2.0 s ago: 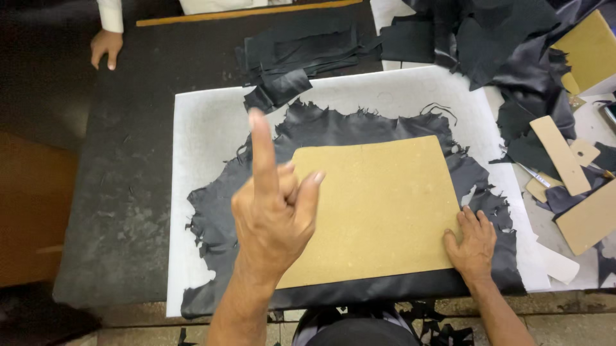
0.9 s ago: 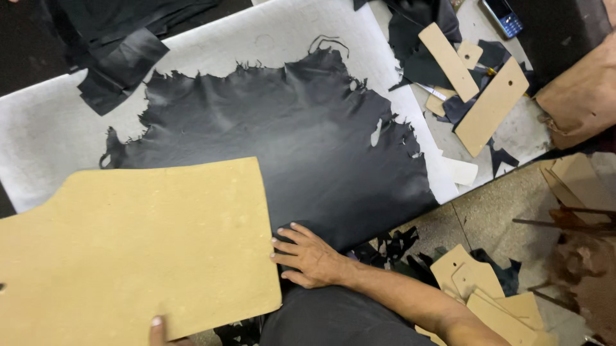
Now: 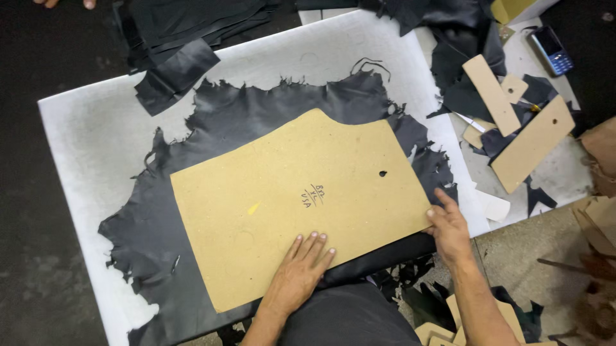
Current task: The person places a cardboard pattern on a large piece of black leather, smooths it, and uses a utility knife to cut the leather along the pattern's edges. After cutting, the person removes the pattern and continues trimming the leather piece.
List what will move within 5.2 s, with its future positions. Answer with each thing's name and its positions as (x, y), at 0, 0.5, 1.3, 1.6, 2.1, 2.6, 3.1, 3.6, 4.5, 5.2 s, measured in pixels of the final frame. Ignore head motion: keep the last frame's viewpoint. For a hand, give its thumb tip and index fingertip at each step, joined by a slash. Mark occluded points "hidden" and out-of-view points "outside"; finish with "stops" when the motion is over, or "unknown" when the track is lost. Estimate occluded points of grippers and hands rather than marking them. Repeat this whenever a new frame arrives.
large tan cardboard pattern: (298, 207) (300, 196) (298, 190) (288, 188) (271, 199) (277, 191) (255, 201) (292, 194) stops
large black leather hide: (284, 207) (284, 207) (284, 207) (284, 207) (284, 207) (284, 207) (284, 207) (284, 207) (301, 204) (297, 208)
left hand: (327, 270)/(336, 244) (236, 289)/(211, 267) (241, 280)/(210, 257) (231, 280)/(202, 256) (215, 277)/(185, 253) (242, 285)/(239, 270) (211, 272)/(183, 256) (235, 283)/(202, 258) (220, 291)/(201, 278) (254, 337)/(248, 336)
right hand: (423, 197)/(428, 173) (413, 183)/(417, 164) (409, 180)/(413, 161) (402, 178)/(408, 158) (384, 208)/(387, 193) (392, 198)/(395, 181) (369, 221)/(375, 198) (390, 202)/(398, 183) (392, 202)/(416, 179) (394, 232)/(399, 213)

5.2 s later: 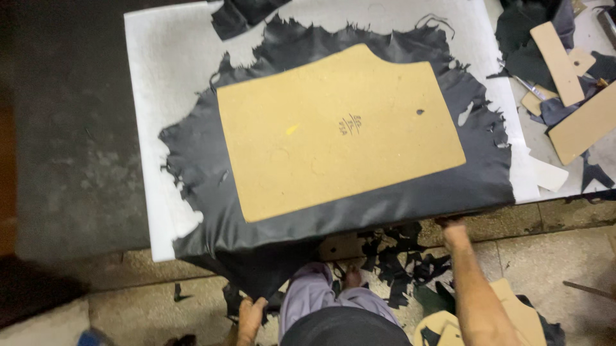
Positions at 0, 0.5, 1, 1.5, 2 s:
large black leather hide: (337, 159) (350, 235) (359, 248) (358, 258) (358, 258)
left hand: (274, 282)/(266, 283) outside outside outside outside
right hand: (431, 196)/(437, 180) (462, 269)/(453, 251) (446, 316)/(439, 298) (488, 293)/(465, 279) (487, 291)/(470, 281)

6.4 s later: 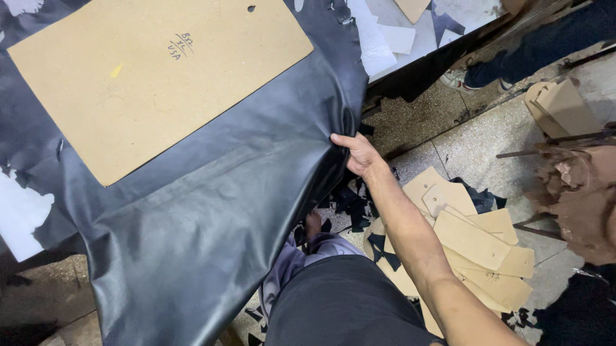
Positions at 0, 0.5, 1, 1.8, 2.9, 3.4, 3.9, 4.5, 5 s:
large black leather hide: (193, 154) (193, 151) (195, 155) (224, 149) (224, 186) (209, 172) (202, 142) (190, 76) (190, 76)
right hand: (310, 119)/(306, 104) (308, 133)/(312, 122) (315, 125)/(319, 113) (320, 176)/(330, 169) (401, 151)/(394, 153) (402, 156)/(392, 151) (368, 166)/(382, 155) (335, 89)/(343, 83) (315, 51)/(320, 42)

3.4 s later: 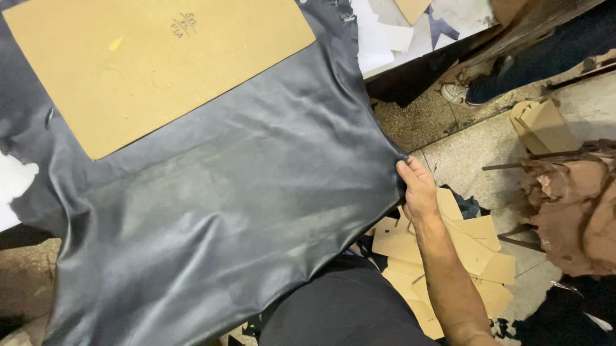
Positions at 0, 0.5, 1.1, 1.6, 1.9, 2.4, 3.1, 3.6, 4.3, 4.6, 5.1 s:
large tan cardboard pattern: (159, 50) (159, 50) (159, 50) (159, 50) (186, 52) (192, 63) (130, 100) (169, 99) (176, 108) (181, 102) (136, 142)
large black leather hide: (202, 154) (197, 124) (190, 60) stops
right hand: (395, 147)/(385, 143) (361, 159)/(375, 150) (333, 81)/(341, 76) (315, 43)/(320, 35) (305, 47)/(310, 31) (307, 48)/(315, 27) (166, 93)/(171, 91) (304, 79)/(302, 51) (338, 52)/(347, 32) (301, 61)/(305, 45) (224, 210)/(218, 210)

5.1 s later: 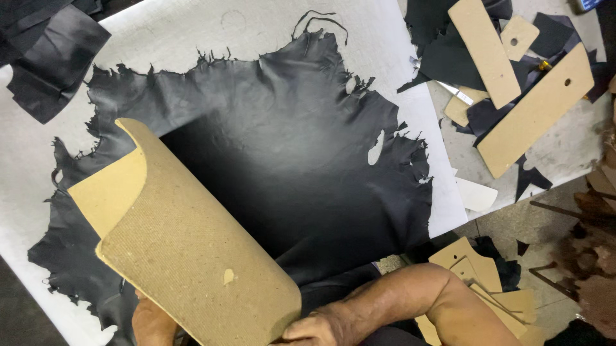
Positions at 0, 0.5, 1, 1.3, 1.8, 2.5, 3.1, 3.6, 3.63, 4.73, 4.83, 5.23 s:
large tan cardboard pattern: (188, 235) (225, 204) (252, 188) (259, 188) (248, 194) (244, 199) (236, 196) (226, 197) stops
slim metal utility knife: (455, 93) (455, 93) (455, 93) (455, 93) (455, 93) (455, 93) (455, 93) (455, 93) (455, 93) hidden hidden (434, 152)
left hand: (201, 286)/(140, 263) (212, 280)/(148, 258) (223, 280)/(178, 262) (226, 298)/(191, 282) (238, 295)/(210, 280) (238, 302)/(219, 288) (223, 297)/(203, 281) (207, 294)/(186, 277) (205, 294)/(183, 277) unknown
right hand: outside/(272, 343) (353, 289)/(349, 293) (314, 170)/(323, 139) (310, 156)/(324, 124) (300, 153)/(313, 119) (314, 157)/(323, 123) (304, 153)/(318, 120) (298, 153)/(315, 119) (297, 153)/(314, 119) (441, 79)/(442, 61) (436, 82)/(437, 62) (431, 166)/(428, 151)

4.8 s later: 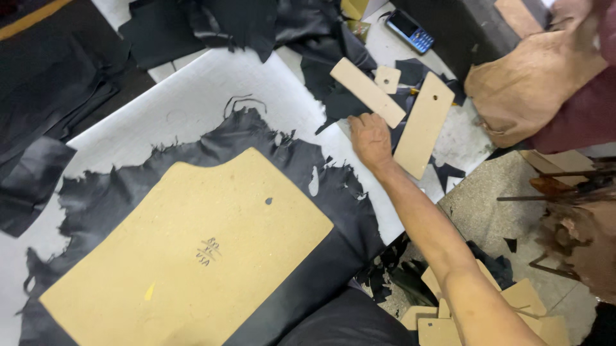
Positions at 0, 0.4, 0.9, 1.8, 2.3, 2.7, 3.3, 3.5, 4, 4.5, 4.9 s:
slim metal utility knife: hidden (370, 174) (186, 237) (112, 251) (214, 150) (216, 164) (233, 171) (252, 168) (270, 130) (230, 124) (204, 164)
right hand: (348, 121)/(342, 107) (372, 186)/(366, 174) (198, 237)/(188, 228) (136, 248)/(109, 247) (230, 137)/(211, 144) (231, 165)/(216, 154) (253, 173)/(236, 166) (282, 163)/(257, 160) (276, 134)/(261, 112) (243, 137)/(234, 123) (225, 174)/(211, 159)

